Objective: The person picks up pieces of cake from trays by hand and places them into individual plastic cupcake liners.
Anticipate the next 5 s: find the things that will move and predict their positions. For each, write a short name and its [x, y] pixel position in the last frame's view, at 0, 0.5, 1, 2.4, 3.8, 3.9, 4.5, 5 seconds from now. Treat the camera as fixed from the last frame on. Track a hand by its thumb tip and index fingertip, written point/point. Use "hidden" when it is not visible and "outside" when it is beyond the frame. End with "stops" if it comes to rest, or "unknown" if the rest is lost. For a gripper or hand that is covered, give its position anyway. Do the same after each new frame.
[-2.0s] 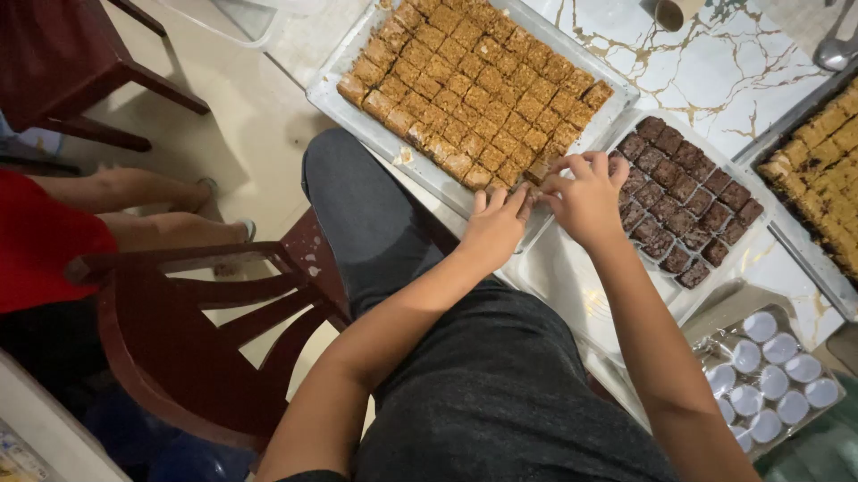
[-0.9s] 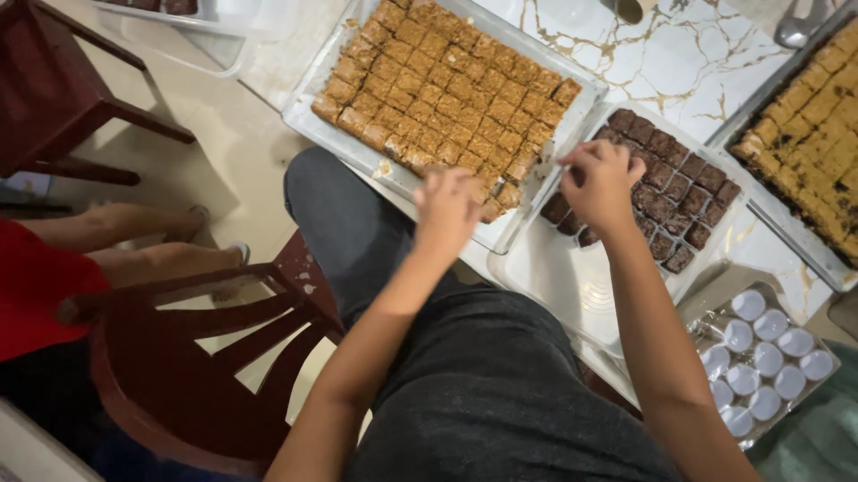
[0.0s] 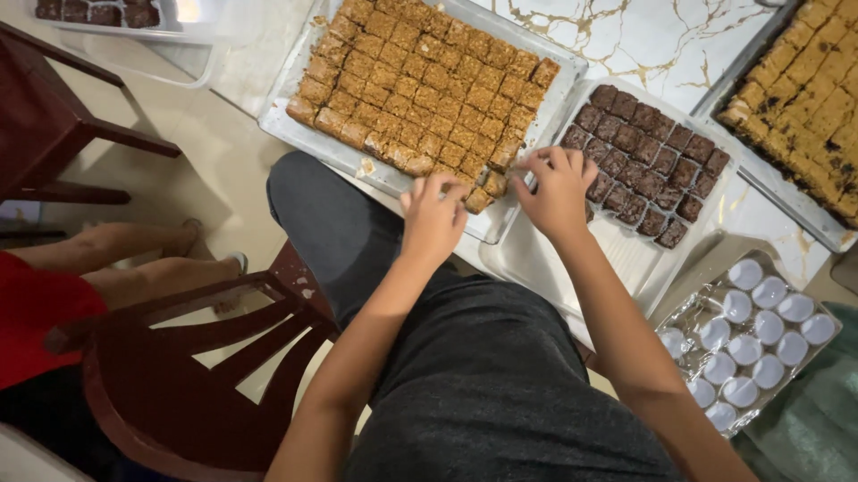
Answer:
golden crumb-topped cake square: [503, 157] [503, 157] [495, 164] [494, 166] [496, 175] [496, 174] [481, 162] [507, 165]
left hand: [459, 210]/[468, 190] [483, 198]/[492, 167] [486, 200]/[492, 169] [500, 174]/[497, 159] [498, 192]/[499, 166] [498, 191]/[497, 166] [479, 169]/[469, 155] [503, 167]/[488, 147]
right hand: [515, 180]/[520, 171] [503, 170]/[507, 166] [506, 176]/[501, 165] [514, 185]/[520, 179] [515, 187]/[515, 179] [514, 187]/[516, 181] [552, 166]/[564, 165] [512, 197]/[528, 153]

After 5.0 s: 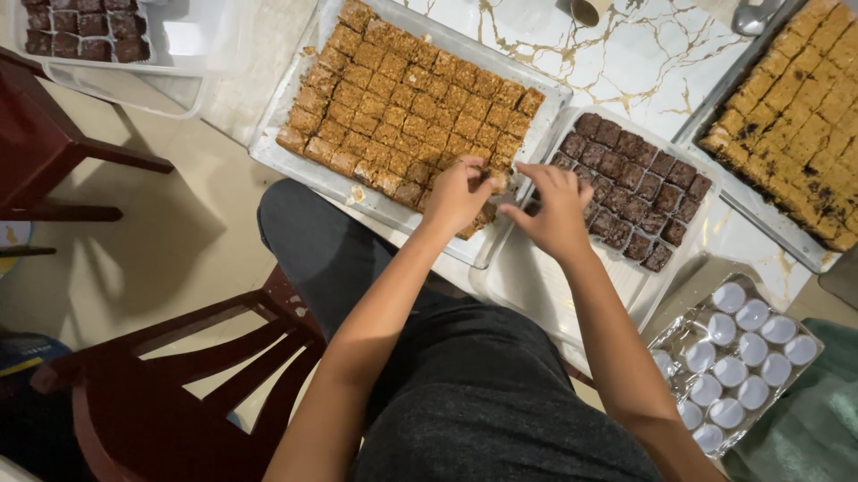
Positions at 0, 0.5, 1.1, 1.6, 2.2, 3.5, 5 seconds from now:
golden crumb-topped cake square: [497, 179] [496, 187] [494, 192] stops
left hand: [494, 182]/[479, 162] [458, 181]/[456, 165] [416, 223]/[418, 213] [380, 229]/[379, 218] [408, 213]/[392, 195] [300, 150]/[291, 135] [299, 131]/[265, 129]
right hand: [502, 212]/[518, 168] [500, 201]/[500, 180] [469, 225]/[465, 210] [428, 195]/[423, 180] [456, 208]/[459, 189] [554, 242]/[556, 236] [557, 242]/[558, 234]

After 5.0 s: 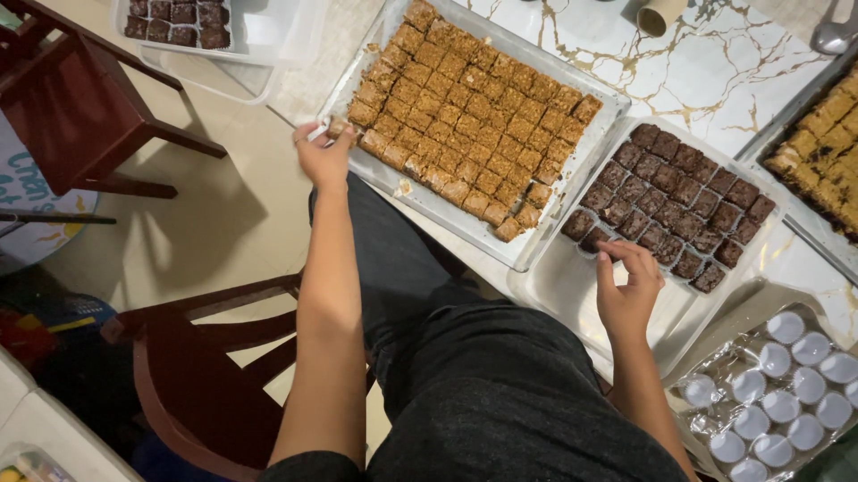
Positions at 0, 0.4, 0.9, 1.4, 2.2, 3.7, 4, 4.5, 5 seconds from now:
golden cake square with browned edge: [341, 130] [395, 160] [508, 257] [516, 270] [516, 258] [520, 244] [517, 240] [497, 218] [519, 236]
left hand: [349, 129]/[317, 124] [406, 167]/[366, 149] [505, 263]/[482, 238] [513, 282]/[490, 263] [516, 263]/[488, 245] [516, 258]/[492, 225] [512, 246]/[486, 237] [489, 228]/[460, 224] [518, 250]/[486, 235]
right hand: [600, 256]/[601, 248] [566, 249]/[569, 241] [526, 262]/[535, 245] [545, 263]/[550, 270] [525, 266]/[538, 246] [530, 250]/[542, 235] [526, 242]/[538, 239] [527, 249]/[533, 238] [534, 236]/[536, 238]

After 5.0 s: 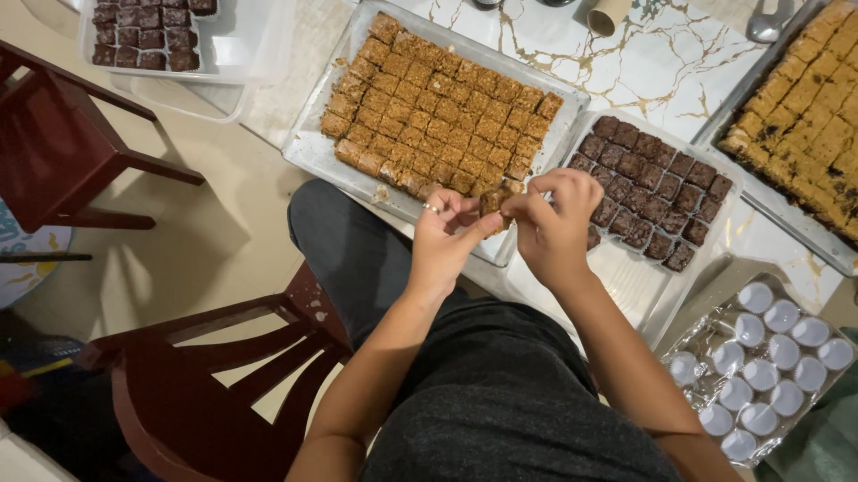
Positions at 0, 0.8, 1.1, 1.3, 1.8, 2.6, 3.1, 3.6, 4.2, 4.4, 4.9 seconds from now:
golden cake square with browned edge: [495, 204] [463, 200] [478, 201] [487, 210] [493, 224] [488, 213] [500, 223] [507, 227] [507, 227] [508, 226] [456, 210]
left hand: [496, 221]/[465, 209] [454, 209]/[431, 212] [475, 219]/[447, 213] [489, 228]/[458, 220] [498, 245]/[487, 213] [484, 225]/[452, 216] [499, 241]/[469, 227] [503, 245]/[480, 234] [506, 243]/[486, 231] [506, 242]/[487, 230] [456, 220]/[437, 213]
right hand: [510, 205]/[511, 206] [535, 190]/[533, 184] [515, 197]/[515, 181] [507, 220]/[506, 201] [515, 235]/[516, 228] [511, 232]/[520, 224] [518, 233]/[526, 231] [534, 224]/[532, 225] [523, 238]/[529, 225] [523, 230]/[531, 227] [546, 187]/[552, 190]

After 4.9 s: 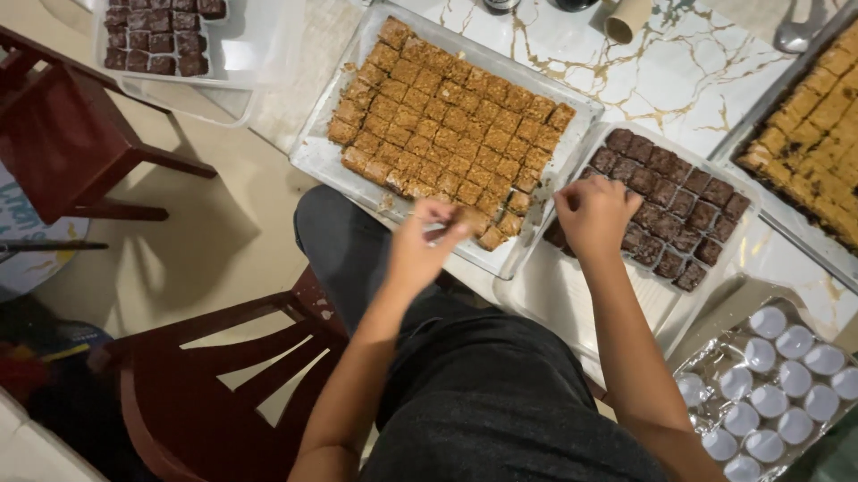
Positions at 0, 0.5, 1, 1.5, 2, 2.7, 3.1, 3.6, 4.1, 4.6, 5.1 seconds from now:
golden cake square with browned edge: [468, 221] [313, 154] [331, 142] [335, 135] stops
left hand: [467, 229]/[448, 221] [306, 148]/[291, 151] [323, 135]/[312, 142] [395, 189]/[378, 172] [393, 198]/[393, 189] [407, 208]/[405, 183] [409, 203]/[400, 178] [461, 233]/[461, 219] [500, 244]/[487, 223] [534, 234]/[544, 202] [522, 222]/[538, 201]
right hand: [560, 196]/[566, 199] [557, 199]/[559, 190] [570, 210]/[569, 209] [573, 219]/[574, 215] [581, 229]/[580, 224] [581, 232]/[581, 226] [558, 221]/[562, 214] [504, 236]/[503, 217] [558, 215]/[563, 197] [591, 222]/[600, 213] [738, 317]/[744, 310]

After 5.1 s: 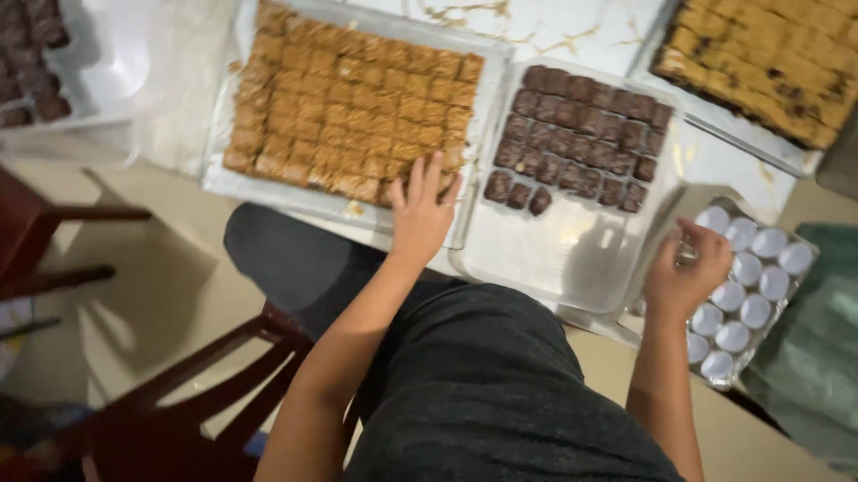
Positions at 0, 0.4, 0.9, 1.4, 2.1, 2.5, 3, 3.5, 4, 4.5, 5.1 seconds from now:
stack of white cupcake liners: [653, 301] [653, 301] [653, 301] [653, 301] [660, 299] [663, 290] [531, 227] [453, 247] [422, 251] [399, 250] [398, 245]
left hand: [449, 201]/[457, 176] [515, 174]/[515, 158] [494, 146]/[491, 135] [480, 145]/[475, 134] [485, 188]/[479, 186] [485, 194]/[480, 193] [499, 229]/[504, 204] [445, 235]/[460, 227] [428, 241]/[433, 237] [404, 237]/[405, 236] [400, 233]/[401, 235]
right hand: [674, 238]/[677, 230] [754, 268]/[764, 255] [757, 275]/[766, 265] [734, 275]/[751, 279] [662, 303]/[683, 295] [660, 300]/[675, 295] [538, 252]/[553, 239] [470, 269]/[472, 259] [454, 265]/[446, 250] [455, 198]/[427, 173] [430, 233]/[439, 215]

